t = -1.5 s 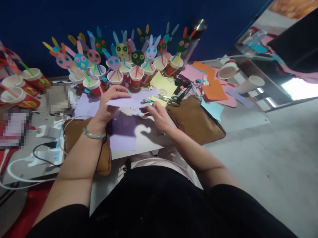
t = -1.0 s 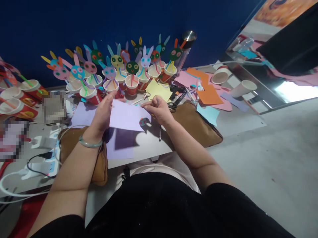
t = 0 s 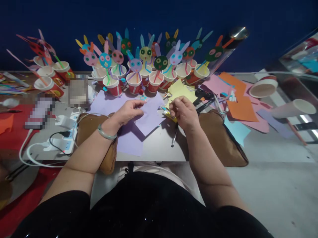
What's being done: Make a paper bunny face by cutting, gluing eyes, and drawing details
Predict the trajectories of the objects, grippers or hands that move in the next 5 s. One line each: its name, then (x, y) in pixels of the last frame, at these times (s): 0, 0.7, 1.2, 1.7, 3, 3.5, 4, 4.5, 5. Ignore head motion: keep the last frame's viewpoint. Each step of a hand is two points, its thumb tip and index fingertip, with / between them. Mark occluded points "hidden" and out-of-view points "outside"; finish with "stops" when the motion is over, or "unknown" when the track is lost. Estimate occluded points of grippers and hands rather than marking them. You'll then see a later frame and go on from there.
lavender paper sheet with a cut-out notch: (150, 114) (144, 132) (145, 133) (147, 134) (147, 135) (144, 130) (143, 126) (143, 127) (149, 133)
black-handled scissors: (188, 112) (188, 112) (188, 112) (188, 112) (188, 112) (188, 112) (188, 112) (186, 113) (163, 107)
left hand: (145, 114)/(148, 106) (158, 122)/(154, 122) (156, 118)/(149, 121) (157, 122)/(150, 119) (156, 120)/(148, 121) (148, 112)/(143, 114) (147, 108)/(141, 110) (148, 110)/(141, 112) (152, 119)/(148, 118)
right hand: (175, 96)/(176, 104) (153, 121)/(158, 114) (152, 121)/(158, 116) (153, 116)/(160, 121) (154, 114)/(159, 121) (184, 104)/(185, 107) (195, 112)/(194, 110) (196, 111)/(194, 113) (163, 115)/(164, 115)

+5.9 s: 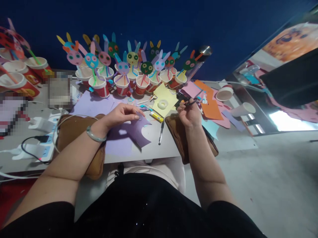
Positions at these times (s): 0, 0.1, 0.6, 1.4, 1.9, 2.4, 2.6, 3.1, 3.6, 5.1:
lavender paper sheet with a cut-out notch: (137, 131) (139, 130) (137, 127) (138, 128) (138, 127) (135, 125) (135, 126) (135, 126) (132, 124) (131, 125)
black-handled scissors: (191, 102) (192, 95) (154, 107) (208, 96) (168, 103) (151, 111) (161, 104) (240, 109) (148, 102) (143, 114)
left hand: (142, 118)/(136, 119) (141, 116)/(138, 117) (141, 115)/(134, 114) (140, 114)/(134, 114) (141, 114)/(134, 113) (139, 111)/(131, 111) (139, 111)/(131, 110) (140, 112)/(133, 111) (141, 110)/(132, 110) (137, 112)/(131, 113)
right hand: (188, 92)/(190, 102) (183, 92)/(183, 100) (148, 108)/(152, 112) (197, 94)/(199, 103) (157, 102)/(162, 107) (141, 110)/(148, 114) (151, 102)/(156, 108) (249, 101)/(229, 108) (149, 110)/(152, 110) (155, 125)/(158, 124)

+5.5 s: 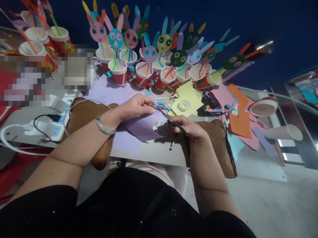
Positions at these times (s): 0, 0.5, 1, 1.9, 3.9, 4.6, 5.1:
lavender paper sheet with a cut-out notch: (146, 125) (145, 125) (145, 126) (149, 117) (145, 106) (140, 99) (143, 93)
black-handled scissors: (168, 119) (169, 118) (171, 121) (176, 110) (181, 106) (176, 107) (175, 108)
left hand: (156, 112)/(148, 111) (157, 113)/(148, 112) (157, 116)/(150, 114) (156, 98)/(147, 101) (171, 122)/(164, 119) unknown
right hand: (173, 131)/(175, 129) (172, 131)/(176, 129) (171, 131)/(178, 129) (177, 119)/(171, 120) (167, 109)/(171, 115) (163, 110)/(167, 117) (163, 110)/(167, 117)

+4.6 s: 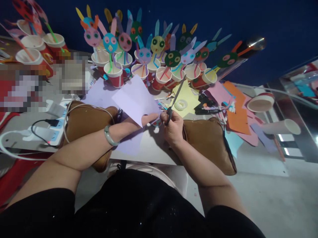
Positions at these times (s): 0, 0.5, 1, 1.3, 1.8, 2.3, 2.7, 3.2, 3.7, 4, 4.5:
lavender paper sheet with a cut-out notch: (137, 100) (139, 95) (136, 90) (133, 88) (129, 83) (127, 87) (128, 87) (128, 87) (127, 86) (128, 86) (130, 84)
black-handled scissors: (172, 107) (171, 108) (178, 105) (236, 114) (168, 108) (157, 114) (157, 113) (157, 112) (157, 113) (158, 113) (160, 115)
right hand: (159, 111)/(163, 117) (159, 110)/(164, 118) (178, 101)/(178, 111) (269, 88)/(245, 108) (161, 117)/(165, 116) (155, 125)/(153, 125) (154, 125)/(153, 125) (152, 125)/(154, 125) (154, 125)/(155, 126) (157, 125)/(158, 127) (160, 127)/(162, 128)

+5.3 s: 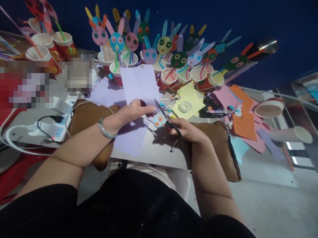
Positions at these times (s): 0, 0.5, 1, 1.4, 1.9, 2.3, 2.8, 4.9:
lavender paper sheet with a cut-out notch: (141, 86) (144, 91) (144, 92) (152, 98) (162, 97) (167, 108) (163, 106) (158, 101)
black-handled scissors: (166, 118) (169, 121) (179, 122) (180, 110) (181, 110) (188, 110) (186, 111) (164, 117)
left hand: (157, 108)/(153, 114) (156, 113)/(152, 116) (157, 113)/(154, 116) (160, 123)/(157, 126) (164, 124)/(157, 120) (171, 121)/(163, 118) (168, 112)/(161, 113) (161, 108)/(155, 105)
right hand: (168, 132)/(171, 132) (170, 135)/(178, 132) (180, 139)/(183, 129) (160, 123)/(168, 122) (160, 118)/(169, 120) (165, 112)/(173, 118) (166, 112)/(172, 118) (162, 131)/(164, 130)

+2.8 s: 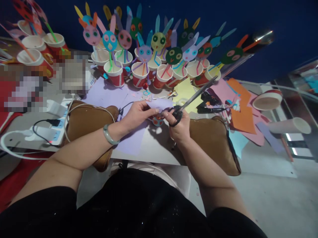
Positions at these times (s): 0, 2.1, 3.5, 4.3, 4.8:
lavender paper sheet with a cut-out notch: (160, 104) (154, 99) (156, 104) (151, 100) (159, 107)
black-handled scissors: (183, 108) (161, 115) (162, 119) (166, 122) (181, 110)
left hand: (165, 110)/(158, 111) (157, 106)/(152, 103) (157, 110)/(154, 106) (154, 104)/(152, 101) (160, 114)/(155, 110)
right hand: (162, 110)/(169, 116) (160, 130)/(162, 128) (163, 132)/(168, 129) (169, 137)/(173, 133) (158, 121)/(167, 119)

